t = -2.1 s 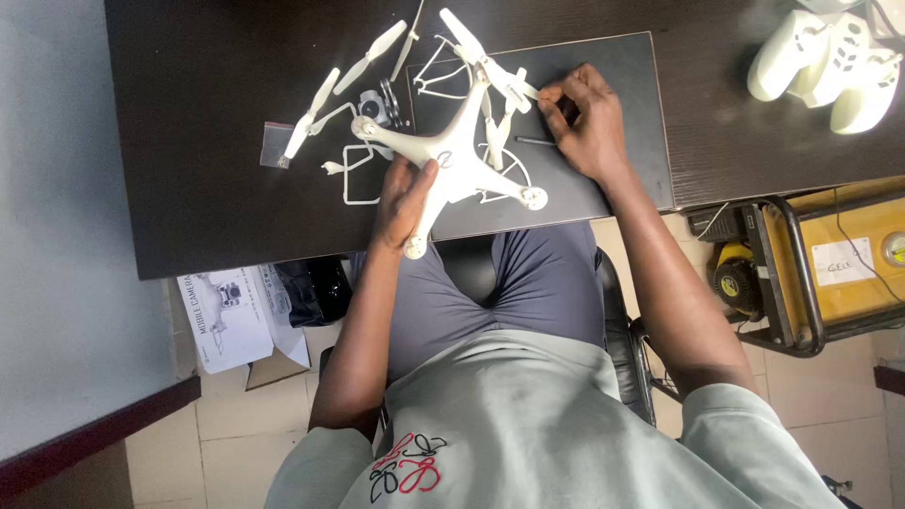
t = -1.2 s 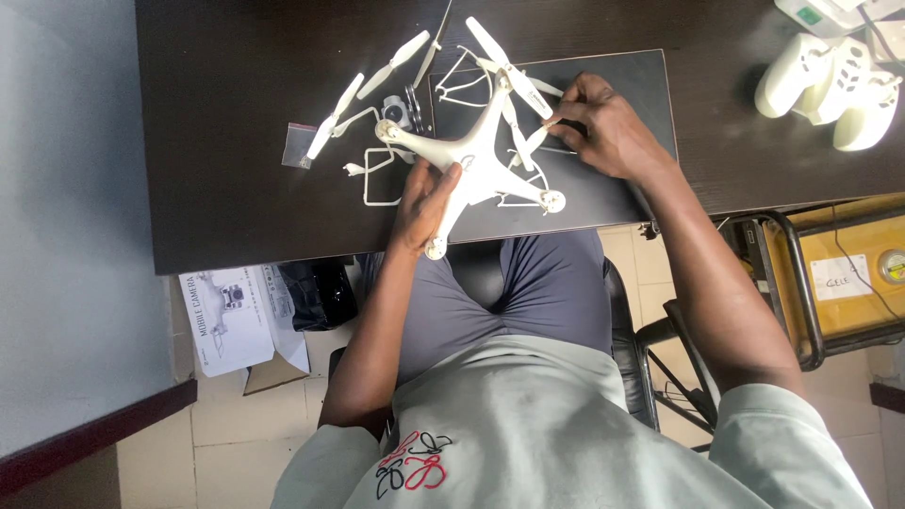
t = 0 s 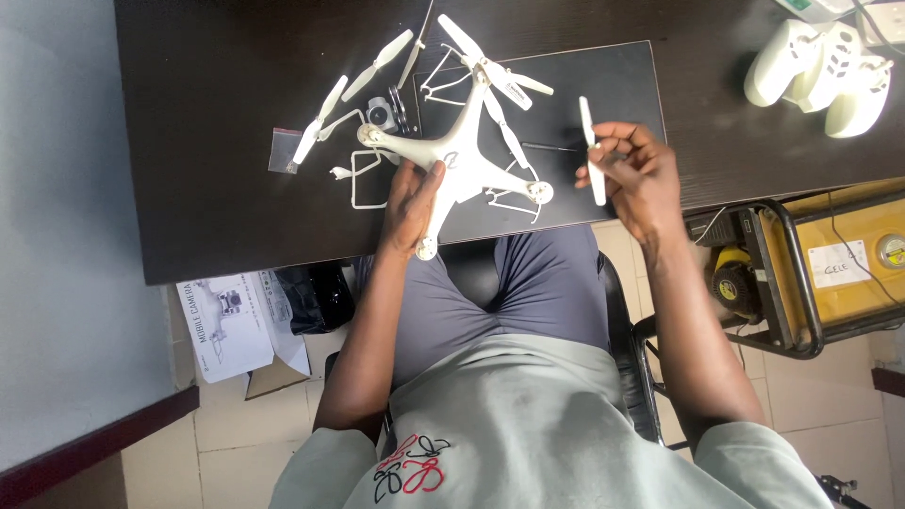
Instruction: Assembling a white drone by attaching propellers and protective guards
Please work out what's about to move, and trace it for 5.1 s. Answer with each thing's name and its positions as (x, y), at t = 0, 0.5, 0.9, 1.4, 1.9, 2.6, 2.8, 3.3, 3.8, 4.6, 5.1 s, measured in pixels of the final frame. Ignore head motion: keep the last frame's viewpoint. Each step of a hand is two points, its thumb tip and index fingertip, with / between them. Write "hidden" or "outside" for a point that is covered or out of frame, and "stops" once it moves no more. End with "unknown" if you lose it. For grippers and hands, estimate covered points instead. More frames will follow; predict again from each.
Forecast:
white propeller: (593, 150) (584, 163) (575, 170) (570, 172) (567, 172) (575, 168) (575, 168) (574, 169) (570, 178) (586, 148) (596, 130)
right hand: (592, 154)/(596, 129) (582, 177)/(575, 156) (582, 177)/(567, 161) (577, 175)/(562, 162) (577, 175)/(560, 161) (585, 172)/(568, 160) (585, 170)/(568, 161) (584, 174)/(569, 159) (571, 191)/(572, 167) (585, 166)/(593, 147) (595, 137)/(599, 141)

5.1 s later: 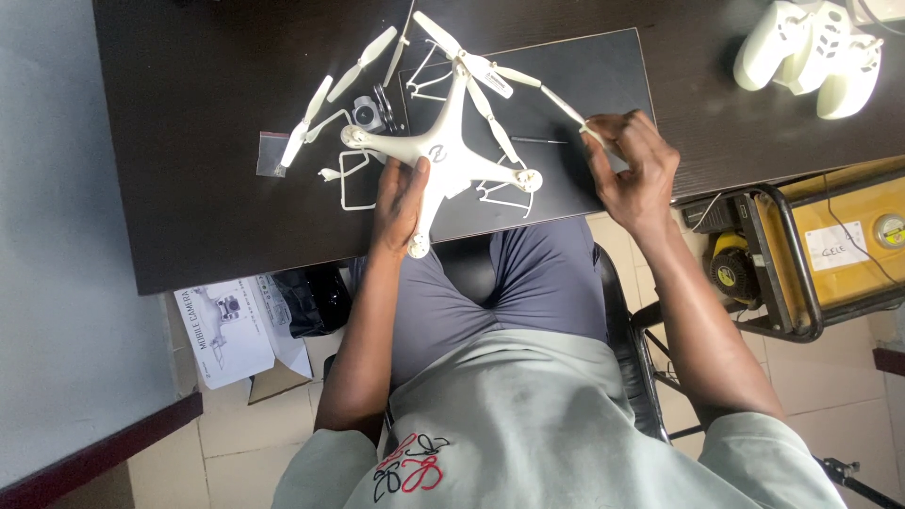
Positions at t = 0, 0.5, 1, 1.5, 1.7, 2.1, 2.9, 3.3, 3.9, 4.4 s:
white propeller: (583, 124) (585, 113) (585, 113) (587, 114) (581, 115) (545, 142) (516, 146) (494, 144) (493, 131) (504, 135)
small black screwdriver: (536, 140) (536, 140) (536, 140) (536, 140) (536, 140) hidden hidden hidden (597, 123) (544, 146)
left hand: (424, 162)/(421, 136) (420, 163)/(423, 139) (425, 160)/(420, 135) (443, 164)/(423, 149) (455, 160)/(412, 150) (449, 164)/(411, 175) (514, 163)/(515, 143) (488, 151)/(494, 137) (493, 141)/(493, 124) (503, 150)/(500, 130)
right hand: (581, 132)/(586, 135) (584, 117)/(592, 122) (585, 119)/(594, 119) (589, 121)/(593, 109) (582, 123)/(586, 111) (544, 156)/(555, 141) (537, 158)/(539, 130) (541, 146)/(534, 125) (599, 121)/(609, 90) (540, 151)/(549, 143)

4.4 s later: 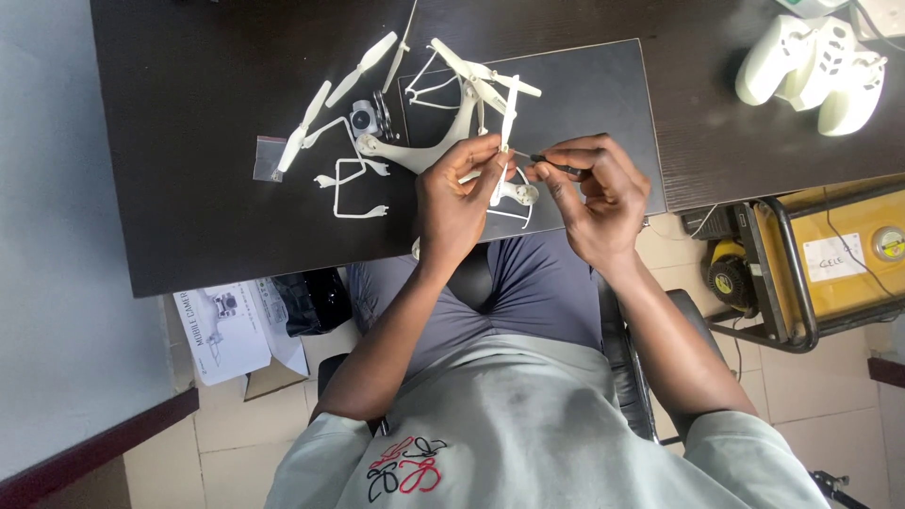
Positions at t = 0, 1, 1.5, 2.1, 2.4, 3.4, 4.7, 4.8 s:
white propeller: (505, 144) (508, 149) (496, 148) (525, 179) (553, 177) (540, 188) stops
left hand: (504, 160)/(501, 139) (506, 167)/(502, 144) (499, 161)/(498, 140) (518, 176)/(522, 152) (499, 176)/(503, 141) (502, 190)/(495, 116) (506, 193)/(514, 142) (505, 193)/(513, 145)
right hand: (540, 164)/(550, 156) (529, 160)/(558, 173) (545, 147)/(541, 144) (539, 197)/(538, 181) (562, 178)/(553, 188) (551, 189)/(543, 201) (554, 199)/(547, 200) (554, 199)/(548, 200)

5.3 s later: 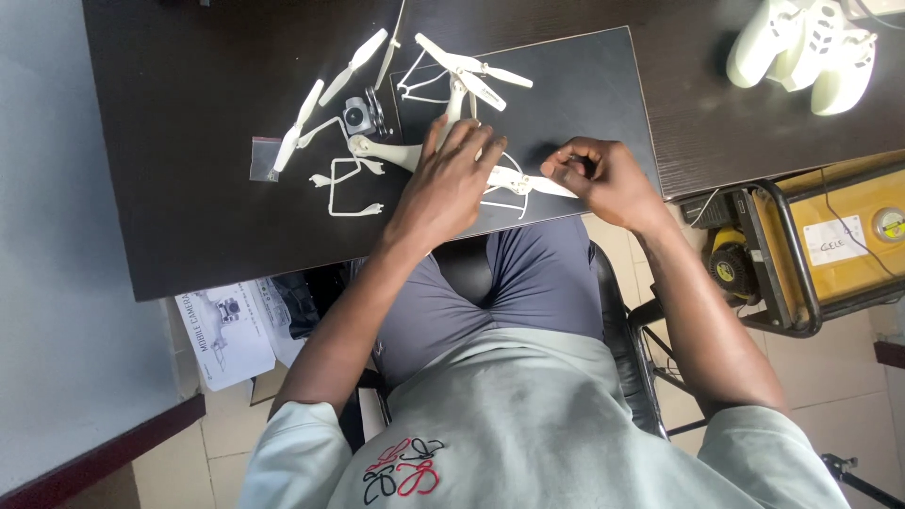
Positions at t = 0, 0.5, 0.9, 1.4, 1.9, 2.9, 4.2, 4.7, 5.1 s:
white propeller: (526, 182) (525, 179) (520, 164) (518, 168) stops
small black screwdriver: hidden hidden hidden (586, 133) (594, 157) (550, 146) (550, 146) (541, 153) (539, 157)
left hand: (477, 187)/(501, 145) (479, 186)/(497, 160) (473, 188)/(497, 152) (472, 184)/(487, 152) (467, 189)/(479, 170) (506, 187)/(497, 174) (506, 188)/(497, 176) (506, 186)/(501, 175) (510, 185)/(503, 169)
right hand: (549, 174)/(547, 172) (541, 184)/(544, 165) (535, 170)/(547, 144) (589, 133)/(572, 121) (582, 171)/(578, 158) (542, 143)/(546, 145) (536, 149)/(540, 146) (528, 157)/(546, 158) (523, 160)/(553, 161)

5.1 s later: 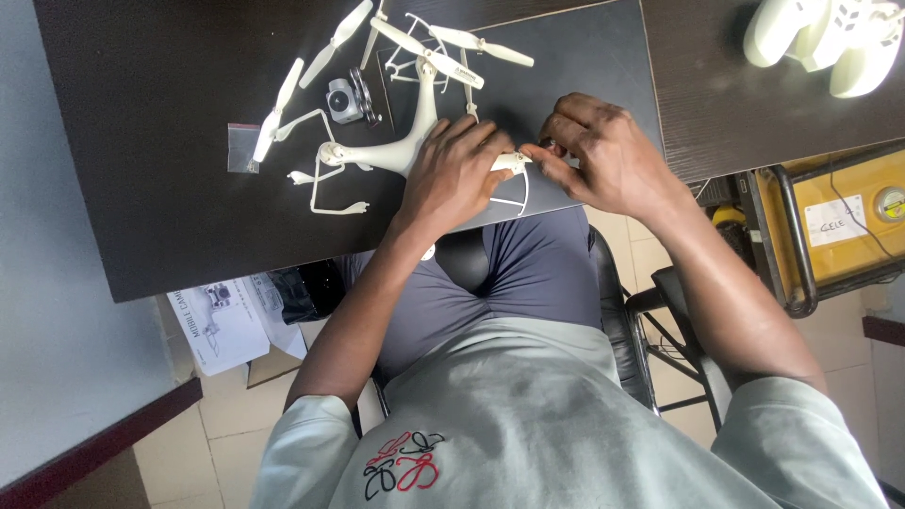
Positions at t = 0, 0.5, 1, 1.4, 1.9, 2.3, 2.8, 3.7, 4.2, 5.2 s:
white drone body: (417, 156) (416, 152) (419, 154) (420, 155) (426, 139) (431, 111) (389, 44) (425, 55) (423, 57) (419, 66)
white propeller: (518, 158) (518, 156) (514, 157) (512, 181) (494, 205) (491, 203) (497, 183) (500, 196) (508, 199) (512, 202)
small black screwdriver: (542, 146) (533, 141) (542, 110) (496, 131) (500, 145) (504, 157) (519, 174) (562, 221) stops
left hand: (509, 173)/(501, 155) (502, 168)/(495, 138) (496, 241)/(490, 207) (460, 217)/(459, 182) (475, 199)/(473, 181) (471, 195)/(466, 167) (465, 173)/(461, 103) (471, 182)/(478, 129) (472, 187)/(476, 124) (474, 192)/(473, 123)
right hand: (525, 149)/(557, 150) (518, 141)/(551, 142) (552, 115)/(546, 110) (532, 151)/(502, 155) (505, 200)/(486, 186) (509, 208)/(495, 188) (639, 237)/(621, 210) (557, 228)/(552, 206) (558, 229)/(554, 206) (536, 228)/(572, 226)

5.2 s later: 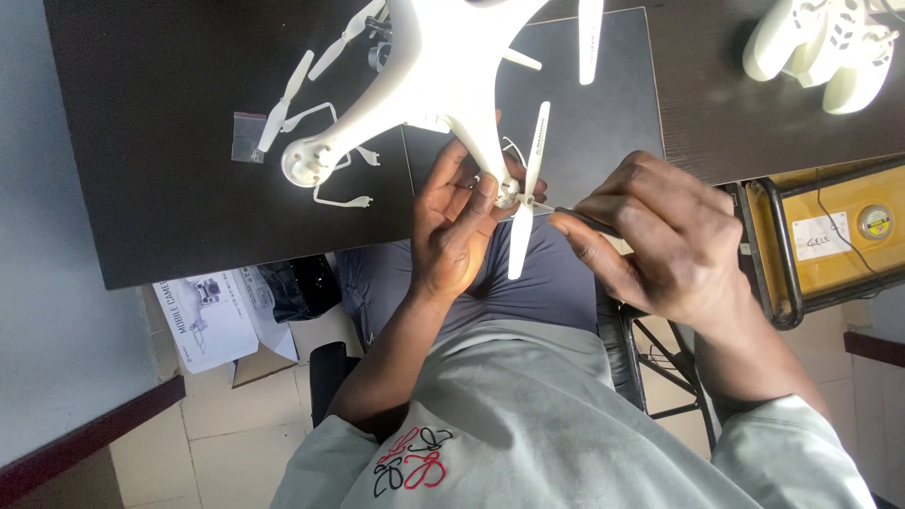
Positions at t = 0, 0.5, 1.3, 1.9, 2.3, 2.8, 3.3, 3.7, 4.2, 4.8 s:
small black screwdriver: (583, 218) (573, 210) (567, 202) (563, 204) (555, 205) (553, 201) (560, 205) (551, 205) (543, 207) hidden
left hand: (492, 185)/(491, 119) (496, 185)/(492, 130) (487, 181)/(484, 135) (485, 181)/(491, 142) (490, 182)/(497, 138) (490, 180)/(494, 137) (490, 181)/(493, 135) (490, 183)/(491, 125) (488, 184)/(487, 139) (480, 186)/(480, 132)
right hand: (556, 219)/(590, 219) (567, 213)/(589, 201) (569, 205)/(584, 187) (551, 209)/(584, 194) (543, 216)/(599, 218) (566, 203)/(571, 203) (556, 207)/(581, 200) (560, 204)/(582, 201) (547, 208)/(582, 216) (533, 204)/(593, 216)

